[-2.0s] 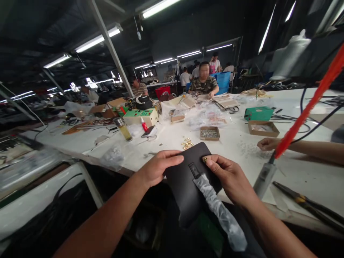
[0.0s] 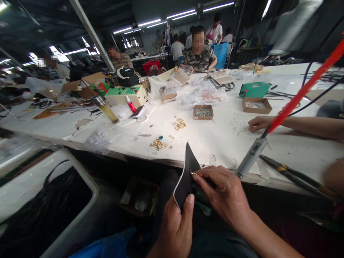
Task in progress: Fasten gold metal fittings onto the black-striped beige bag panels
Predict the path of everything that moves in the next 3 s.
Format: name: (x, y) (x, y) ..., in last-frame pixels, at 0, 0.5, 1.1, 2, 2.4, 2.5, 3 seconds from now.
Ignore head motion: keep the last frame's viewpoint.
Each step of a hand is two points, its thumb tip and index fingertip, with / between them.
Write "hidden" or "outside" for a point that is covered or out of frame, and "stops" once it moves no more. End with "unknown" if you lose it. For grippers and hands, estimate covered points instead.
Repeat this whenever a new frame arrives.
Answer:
black-striped beige bag panel: (185, 176) (185, 189) (206, 199) (192, 170) (192, 174) (192, 174) (195, 174)
gold metal fitting: (192, 173) (186, 175) (198, 193) hidden hidden hidden hidden
left hand: (188, 198)/(188, 184) (210, 213)/(187, 181) (186, 190)/(172, 163) (195, 152)/(193, 148) (194, 155)/(193, 150) (194, 155)/(193, 150) (191, 154)/(189, 139)
right hand: (197, 177)/(195, 179) (186, 226)/(184, 181) (214, 207)/(201, 191) (200, 152)/(202, 158) (199, 155)/(200, 157) stops

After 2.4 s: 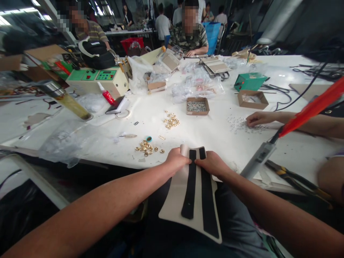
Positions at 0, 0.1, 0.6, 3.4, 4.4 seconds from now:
black-striped beige bag panel: (192, 192) (192, 192) (195, 190) (193, 185) (197, 197)
left hand: (191, 162)/(189, 156) (191, 163)/(189, 156) (188, 161)/(185, 143) (194, 168)/(192, 160) (194, 164)/(192, 158)

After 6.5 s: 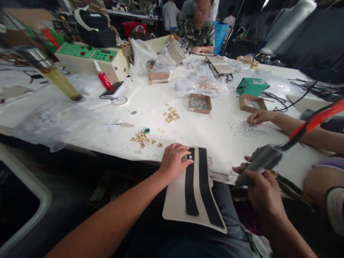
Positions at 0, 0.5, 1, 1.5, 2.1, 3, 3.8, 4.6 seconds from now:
black-striped beige bag panel: (193, 190) (192, 195) (193, 196) (192, 196) (192, 195) (195, 194) (193, 187) (172, 209)
gray electric screwdriver with red cord: (261, 163) (218, 128) (214, 129) (215, 131) (212, 132) (207, 132) (247, 165) (250, 165)
small silver screw with washer: (190, 156) (190, 157) (185, 152) hidden hidden hidden (189, 159) hidden
left hand: (191, 161)/(192, 155) (192, 161)/(192, 154) (192, 161)/(192, 155) (192, 161)/(193, 156) (192, 159)/(192, 155) (193, 162)/(192, 157) (191, 163)/(191, 154) (101, 232)/(154, 202)
right hand: (243, 166)/(243, 164) (193, 135)/(199, 141) (190, 136)/(196, 143) (190, 140)/(196, 148) (188, 142)/(195, 147) (188, 140)/(195, 148) (234, 171)/(244, 161) (192, 226)/(194, 224)

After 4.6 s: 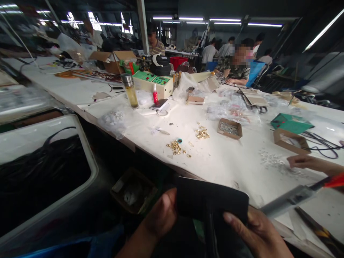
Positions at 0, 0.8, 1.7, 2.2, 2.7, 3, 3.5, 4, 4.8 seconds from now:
black-striped beige bag panel: (212, 203) (190, 196) (210, 198) (217, 202) (228, 211) (240, 238) (267, 247) (225, 222) (216, 216)
gold metal fitting: (189, 156) (193, 158) (215, 200) (220, 202) (216, 201) (231, 226) (244, 223) hidden hidden
small silver screw with washer: hidden hidden hidden hidden hidden hidden hidden (224, 243) (215, 233)
left hand: (168, 193)/(195, 193) (180, 191)/(182, 187) (209, 210)/(204, 197) (223, 233)/(216, 209) outside/(221, 217) (229, 231)/(200, 191) (254, 240)/(253, 241) (222, 181)/(217, 173) (212, 179)/(213, 171)
right hand: (227, 225)/(227, 228) (194, 159)/(194, 159) (224, 209)/(224, 208) (233, 212)/(231, 208) (231, 237)/(234, 210) outside/(258, 237) (276, 251)/(266, 229) (229, 182)/(230, 191) (217, 179)/(220, 182)

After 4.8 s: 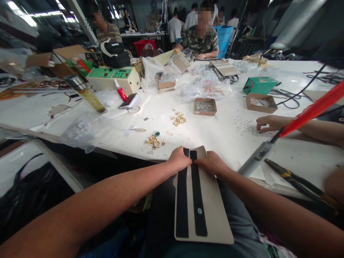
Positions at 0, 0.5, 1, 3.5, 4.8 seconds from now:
black-striped beige bag panel: (199, 196) (201, 197) (197, 188) (194, 183) (195, 193)
small silver screw with washer: (199, 211) (200, 211) (197, 207) hidden (195, 204)
left hand: (191, 164)/(191, 156) (190, 162)/(190, 147) (191, 161)/(193, 158) (195, 167)/(194, 162) (195, 164)/(194, 159)

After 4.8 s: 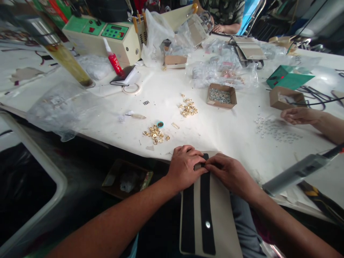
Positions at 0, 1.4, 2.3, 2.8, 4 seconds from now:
small silver screw with washer: (207, 224) (201, 229) (207, 223) stops
left hand: (207, 169)/(205, 163) (210, 177)/(205, 167) (207, 170)/(205, 161) stops
right hand: (207, 165)/(205, 168) (199, 168)/(206, 173) (207, 166)/(204, 164) (211, 164)/(210, 166) (206, 166)/(208, 168)

